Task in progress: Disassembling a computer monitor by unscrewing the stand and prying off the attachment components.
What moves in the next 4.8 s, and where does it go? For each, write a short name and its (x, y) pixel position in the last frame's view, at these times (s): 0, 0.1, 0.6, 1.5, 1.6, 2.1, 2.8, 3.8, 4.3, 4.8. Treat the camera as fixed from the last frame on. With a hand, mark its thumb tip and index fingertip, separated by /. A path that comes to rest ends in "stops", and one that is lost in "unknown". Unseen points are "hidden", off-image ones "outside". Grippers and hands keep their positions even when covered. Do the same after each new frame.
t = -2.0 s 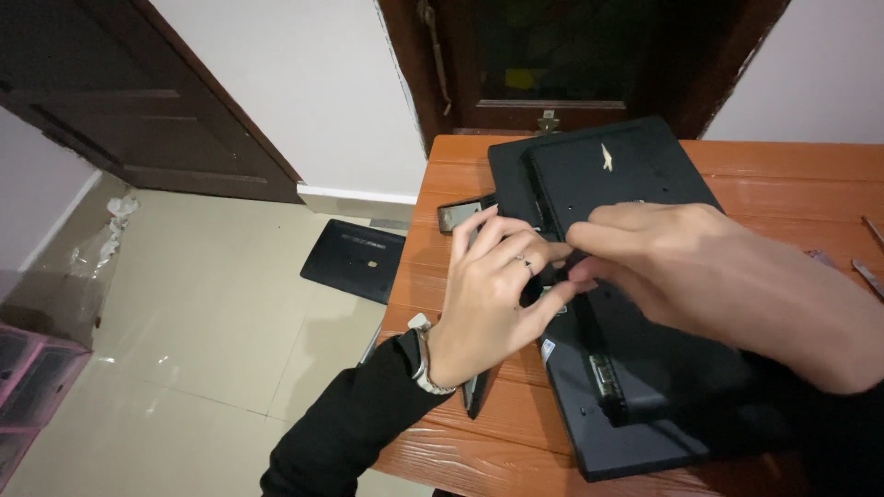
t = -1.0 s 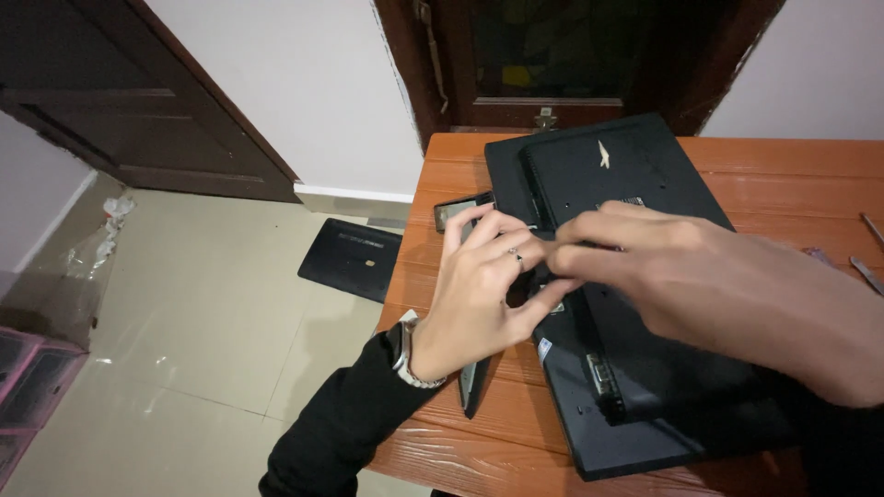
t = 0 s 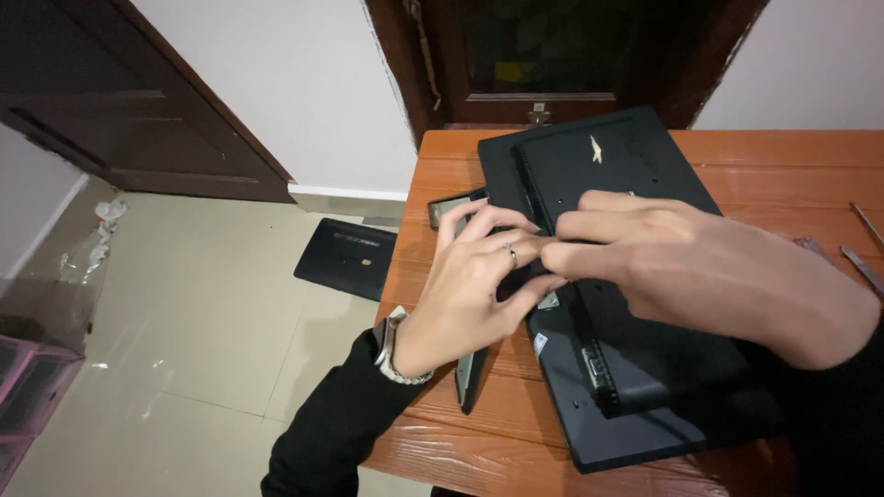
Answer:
black computer monitor with V-shaped stand: (637, 277) (637, 277) (637, 277) (637, 277) (637, 277) (637, 277) (629, 279) (613, 277) (621, 285) (613, 278)
left hand: (565, 280)/(551, 263) (568, 281)/(551, 264) (568, 276)/(551, 259) (567, 273)/(561, 256) (557, 265)/(556, 244) (560, 268)/(552, 252) (575, 278)/(524, 281) (551, 273)/(524, 266) (546, 280)/(532, 258) (533, 276)/(539, 260)
right hand: (633, 247)/(560, 273) (638, 247)/(561, 269) (578, 251)/(604, 259) (602, 264)/(590, 272) (582, 254)/(603, 261) (589, 255)/(584, 266) (641, 273)/(582, 285) (617, 277)/(553, 276) (535, 288)/(559, 267) (587, 283)/(539, 277)

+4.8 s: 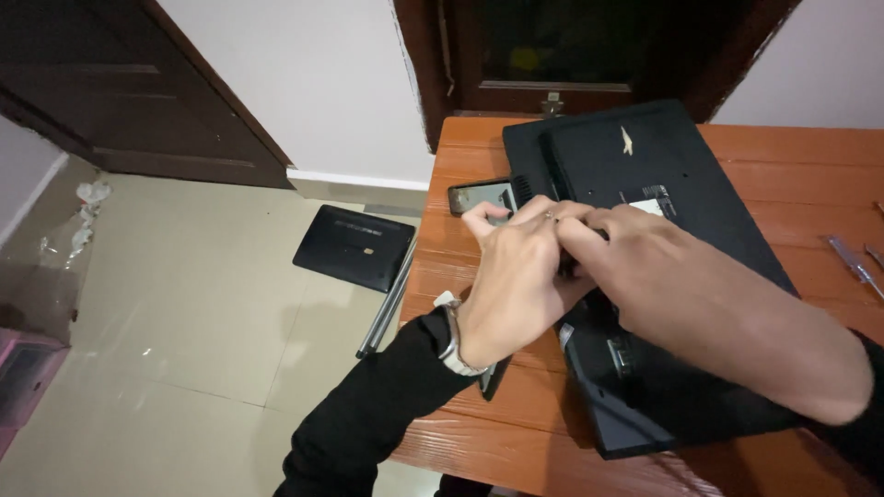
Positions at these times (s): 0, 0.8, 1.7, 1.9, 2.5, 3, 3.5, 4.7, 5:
black computer monitor with V-shaped stand: (667, 269) (670, 290) (658, 275) stops
left hand: (583, 266)/(592, 250) (569, 362)/(548, 321) (591, 353)/(572, 306) (593, 353)/(581, 309) (595, 354)/(585, 307) (595, 353)/(589, 313) (592, 357)/(576, 332) (596, 355)/(587, 309) (597, 353)/(591, 318)
right hand: (638, 274)/(588, 268) (576, 235)/(646, 259) (627, 249)/(612, 258) (601, 273)/(591, 252) (622, 260)/(626, 263) (615, 259)/(617, 266) (588, 277)/(599, 270) (641, 270)/(605, 258) (606, 266)/(597, 267)

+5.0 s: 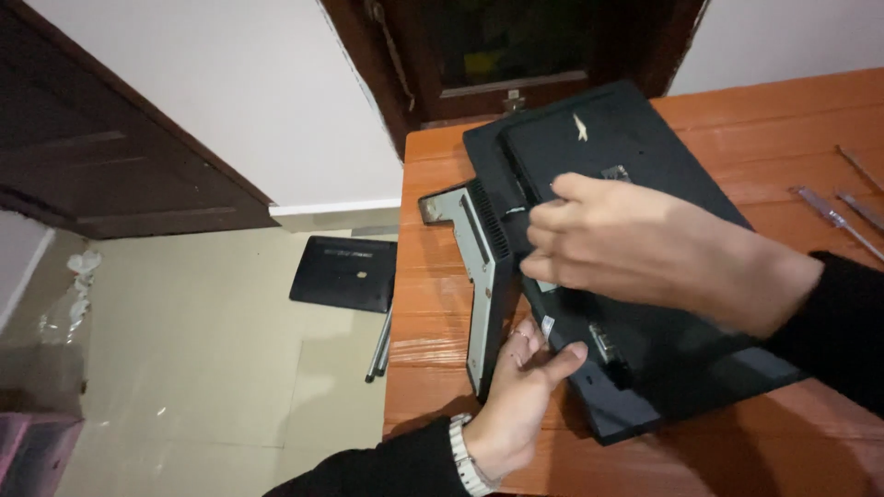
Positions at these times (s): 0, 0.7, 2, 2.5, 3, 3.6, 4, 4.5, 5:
black computer monitor with V-shaped stand: (631, 255) (629, 259) (637, 265) (637, 255) (641, 252) (638, 250) (632, 250) (636, 253) (663, 264)
black-handled screwdriver: hidden (577, 221) (592, 222) (584, 224) (572, 225) (573, 223) (584, 219) (581, 220) (593, 241)
left hand: (580, 344)/(571, 309) (581, 347)/(562, 317) (581, 351)/(564, 317) (575, 342)/(553, 318) (577, 342)/(557, 321) (577, 344)/(565, 313) (576, 343)/(562, 314) (579, 345)/(566, 317) (616, 378)/(602, 337)
right hand: (573, 257)/(566, 259) (559, 212)/(549, 202) (571, 178)/(593, 223) (560, 167)/(581, 205) (569, 172)/(569, 214) (582, 160)/(579, 234) (572, 164)/(601, 229) (552, 196)/(612, 218) (568, 201)/(608, 256)

